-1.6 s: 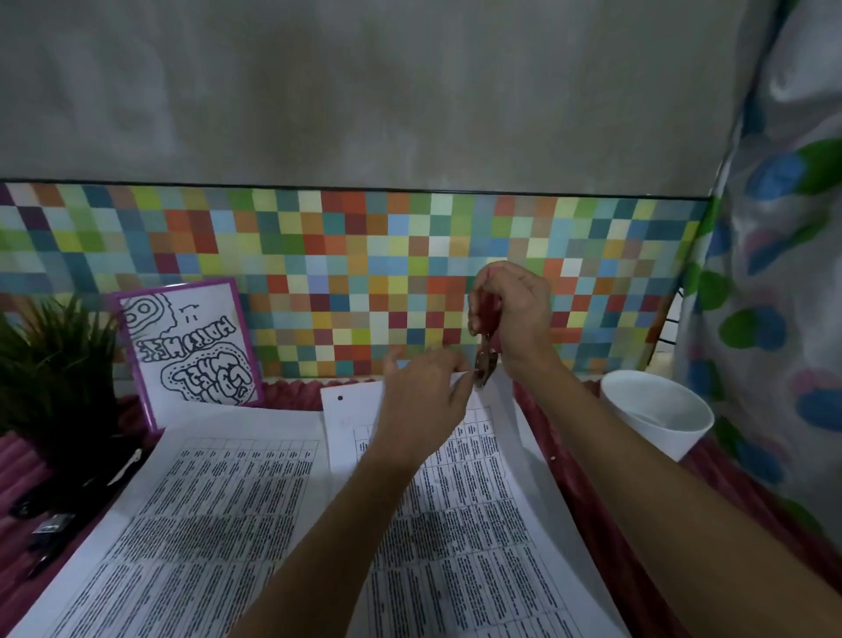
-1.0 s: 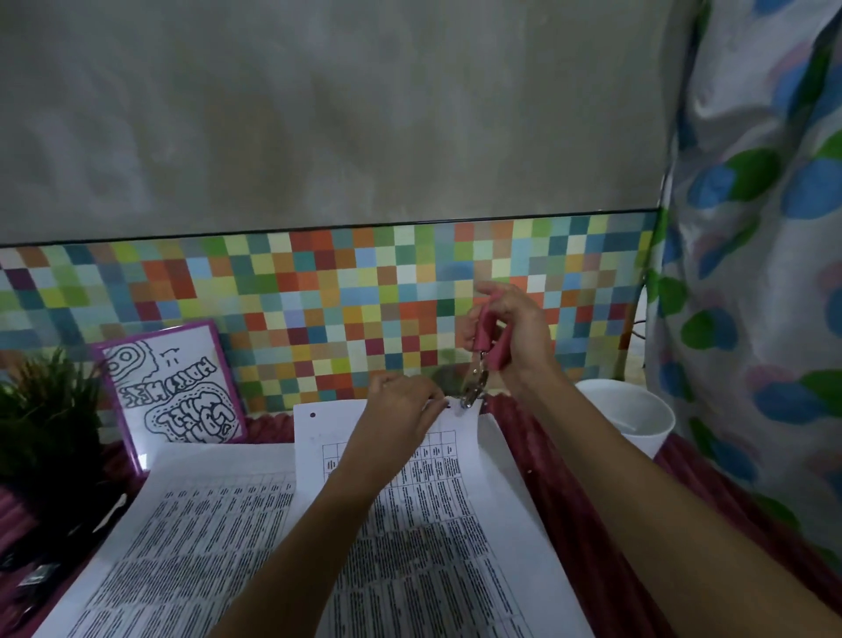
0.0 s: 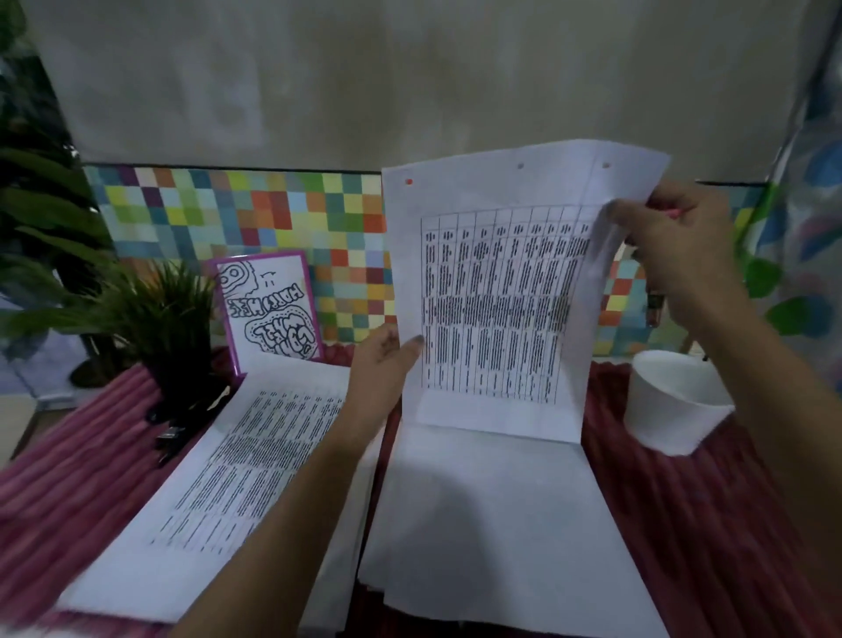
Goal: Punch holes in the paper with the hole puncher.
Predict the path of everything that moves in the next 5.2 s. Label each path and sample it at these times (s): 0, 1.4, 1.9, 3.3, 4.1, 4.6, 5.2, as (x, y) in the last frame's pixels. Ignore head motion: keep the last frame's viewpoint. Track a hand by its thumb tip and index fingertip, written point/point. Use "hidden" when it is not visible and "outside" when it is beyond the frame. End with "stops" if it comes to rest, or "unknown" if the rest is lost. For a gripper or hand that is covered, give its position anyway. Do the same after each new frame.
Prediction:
pink-handled hole puncher: (658, 283) (459, 386) (445, 403) hidden (460, 358) (463, 356) (462, 350)
printed paper sheet: (500, 296) (269, 475) (285, 467) (276, 452) stops
blank white paper sheet: (500, 533) (500, 533) (500, 533) (471, 456) (467, 455) (472, 457) (465, 455)
left hand: (424, 339)/(411, 356) (164, 474)/(151, 489) (194, 472)/(192, 474) (443, 393)/(415, 383) (433, 391)/(422, 378) (445, 409)/(436, 387) (424, 372)/(422, 363)
right hand: (615, 205)/(601, 207) (386, 374)/(398, 359) (374, 398)/(388, 381) (449, 392)/(458, 381) (453, 374)/(454, 377) (456, 376)/(468, 371) (444, 359)/(444, 345)

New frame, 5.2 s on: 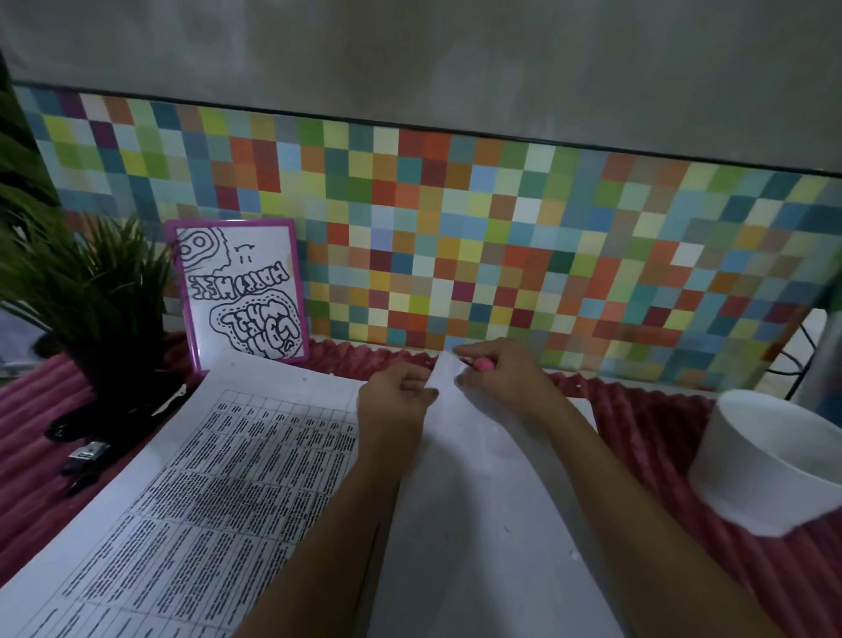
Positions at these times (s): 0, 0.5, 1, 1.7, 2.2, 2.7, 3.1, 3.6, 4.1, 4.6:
pink-handled hole puncher: (484, 364) (487, 361) (501, 344) (494, 334) (519, 328) (507, 286) (487, 289) (476, 291) (483, 299) (573, 317)
blank white paper sheet: (487, 520) (487, 521) (486, 521) (490, 508) (503, 499) (493, 507) (489, 511) (486, 510) (489, 510) (507, 505)
left hand: (434, 389)/(432, 378) (429, 384)/(437, 384) (457, 379)/(447, 377) (434, 368)/(438, 373) (440, 361)/(443, 358) (458, 365)/(462, 357) (457, 364)/(461, 364) (456, 363)/(462, 365) (439, 350)/(427, 388) (440, 353)/(435, 390)
right hand: (461, 374)/(461, 355) (460, 376)/(477, 378) (465, 352)/(467, 353) (464, 349)/(491, 359) (502, 352)/(516, 354) (516, 252)/(514, 229) (493, 239)/(482, 232) (481, 228)/(475, 241) (483, 252)/(463, 234) (584, 261)/(563, 259)

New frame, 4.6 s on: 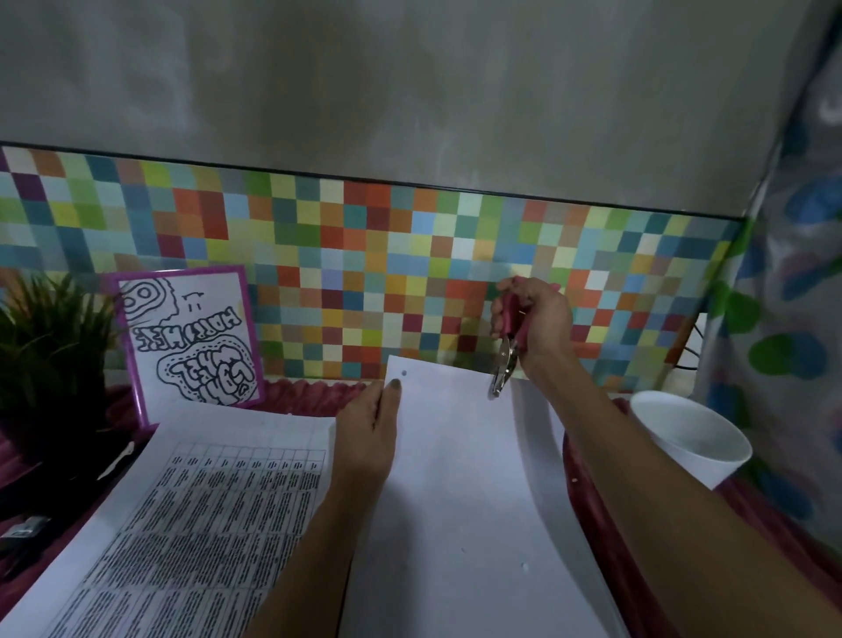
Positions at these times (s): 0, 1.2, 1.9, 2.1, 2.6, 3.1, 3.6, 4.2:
pink-handled hole puncher: (509, 342) (494, 347) (524, 336) (545, 336) (551, 343) (543, 345) (559, 353) (564, 353)
blank white paper sheet: (467, 520) (463, 509) (462, 501) (464, 503) (463, 506) (461, 507) (465, 496) (493, 488)
left hand: (396, 384)/(394, 420) (419, 397)/(420, 404) (405, 392)/(406, 397) (410, 395)/(411, 394) (409, 393)/(410, 391) (403, 395)/(403, 396) (406, 402)/(393, 392) (513, 385)/(507, 392)
right hand: (513, 294)/(496, 293) (493, 317)/(469, 295) (527, 307)/(511, 284) (554, 294)/(536, 289) (559, 293)/(544, 298) (550, 320)/(523, 292) (570, 330)/(550, 294) (570, 321)/(556, 299)

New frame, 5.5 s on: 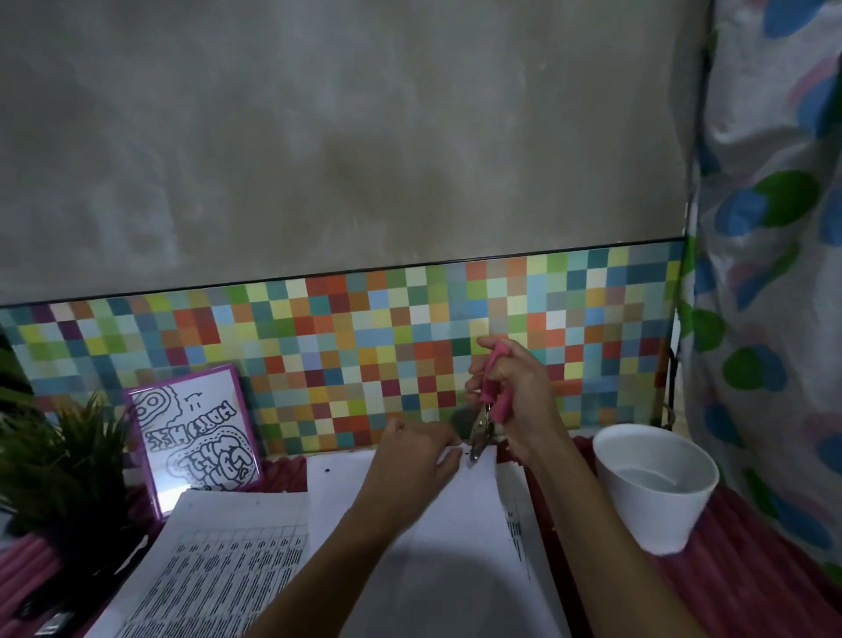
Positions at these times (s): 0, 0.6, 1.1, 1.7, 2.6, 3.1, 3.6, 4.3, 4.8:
pink-handled hole puncher: (491, 405) (501, 375) (557, 307) (481, 273) hidden hidden hidden (443, 440) (429, 453)
blank white paper sheet: (434, 566) (419, 544) (394, 445) (252, 421) outside (148, 627) stops
printed paper sheet with handwriting: hidden hidden (424, 627) (424, 627) (424, 627) (424, 627) (438, 557) (433, 576) (435, 583)
left hand: (463, 439)/(459, 443) (383, 430)/(299, 395) (364, 512)/(367, 479) (199, 489)/(190, 466) outside outside (359, 506)/(367, 491) (362, 488)/(363, 490) (356, 480)/(367, 478)
right hand: (487, 381)/(475, 347) (475, 378)/(477, 387) (500, 279)/(505, 290) (407, 216)/(406, 227) (310, 497)/(318, 497) (319, 461)/(323, 466) (426, 471)/(437, 471) (421, 465)/(431, 464) (424, 470)/(430, 484)

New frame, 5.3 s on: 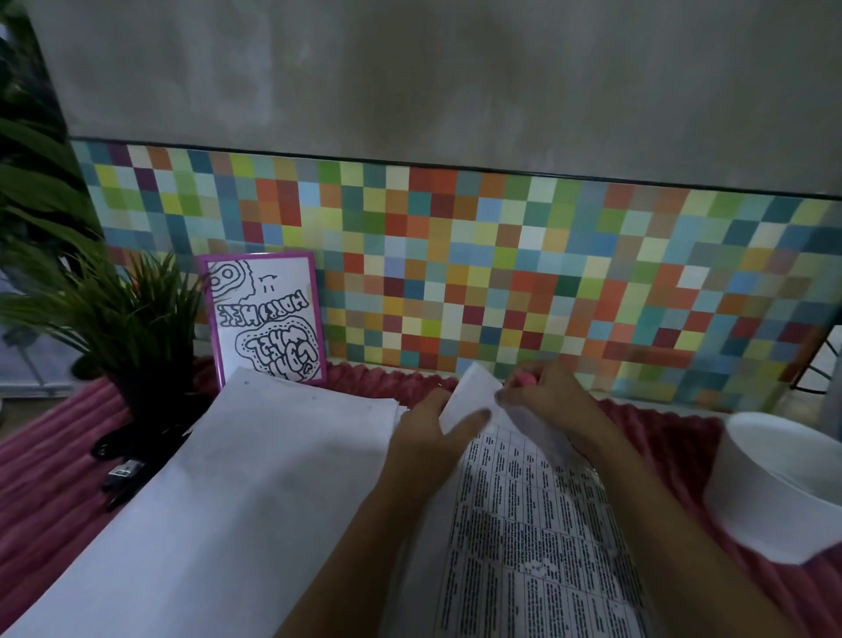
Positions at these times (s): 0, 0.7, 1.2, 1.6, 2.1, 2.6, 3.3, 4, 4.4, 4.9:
pink-handled hole puncher: (525, 379) (518, 353) (542, 315) (513, 318) (509, 326) (502, 337) (550, 352) (568, 355) (560, 363) (553, 360)
printed paper sheet with handwriting: (520, 526) (526, 537) (526, 546) (524, 543) (525, 544) (523, 560) stops
left hand: (477, 408)/(472, 416) (468, 399)/(473, 388) (472, 392)/(476, 381) (471, 392)/(478, 375) (471, 395)/(482, 378) (467, 384)/(478, 403) (453, 375)/(455, 408) (462, 375)/(464, 404) (493, 404)/(493, 403) (477, 402)/(468, 411)
right hand: (499, 400)/(514, 404) (502, 370)/(521, 378) (556, 288)/(548, 261) (523, 284)/(513, 270) (518, 267)/(506, 284) (506, 289)/(485, 275) (550, 307)/(540, 296) (576, 298)/(567, 303) (562, 302)/(555, 311) (565, 342)/(541, 298)

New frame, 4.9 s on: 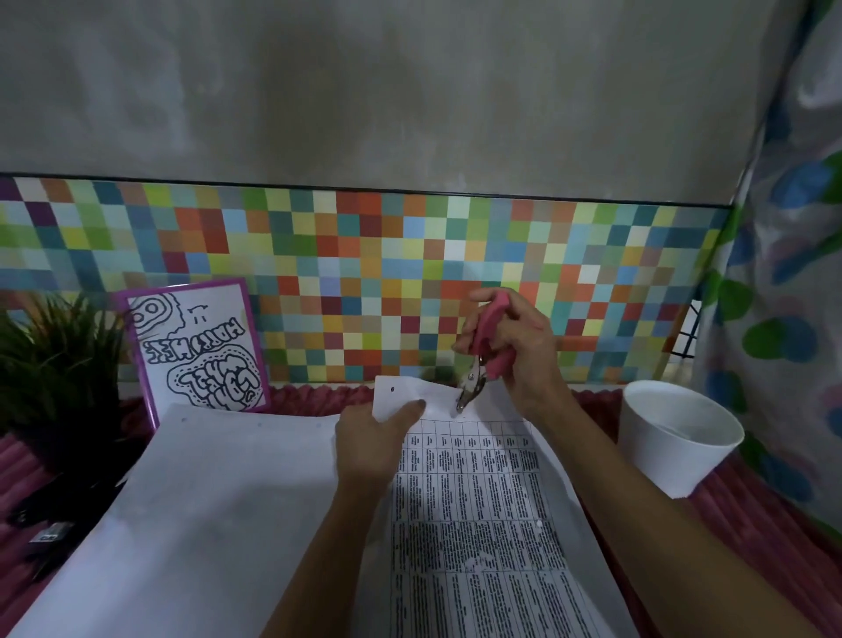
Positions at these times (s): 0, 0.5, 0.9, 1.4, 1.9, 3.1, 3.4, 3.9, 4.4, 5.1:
pink-handled hole puncher: (482, 358) (470, 363) (467, 368) (518, 356) (516, 361) (544, 352) (561, 347) (621, 386) (644, 354) (397, 402)
printed paper sheet with handwriting: (474, 537) (475, 547) (474, 558) (476, 557) (475, 560) (477, 529) (473, 528) (500, 418) (501, 316) (194, 482)
left hand: (421, 405)/(413, 415) (449, 400)/(447, 374) (442, 405)/(446, 414) (436, 403)/(441, 411) (439, 407)/(443, 411) (525, 384)/(511, 393) (511, 384)/(503, 391) (494, 270)/(450, 219) (400, 396)/(406, 389) (50, 494)/(44, 491)
right hand: (490, 342)/(466, 305) (466, 330)/(453, 317) (464, 339)/(449, 320) (514, 318)/(499, 311) (508, 317)/(506, 323) (542, 324)/(532, 268) (560, 318)/(550, 261) (546, 333)/(562, 352) (588, 280)/(602, 299) (340, 385)/(344, 381)

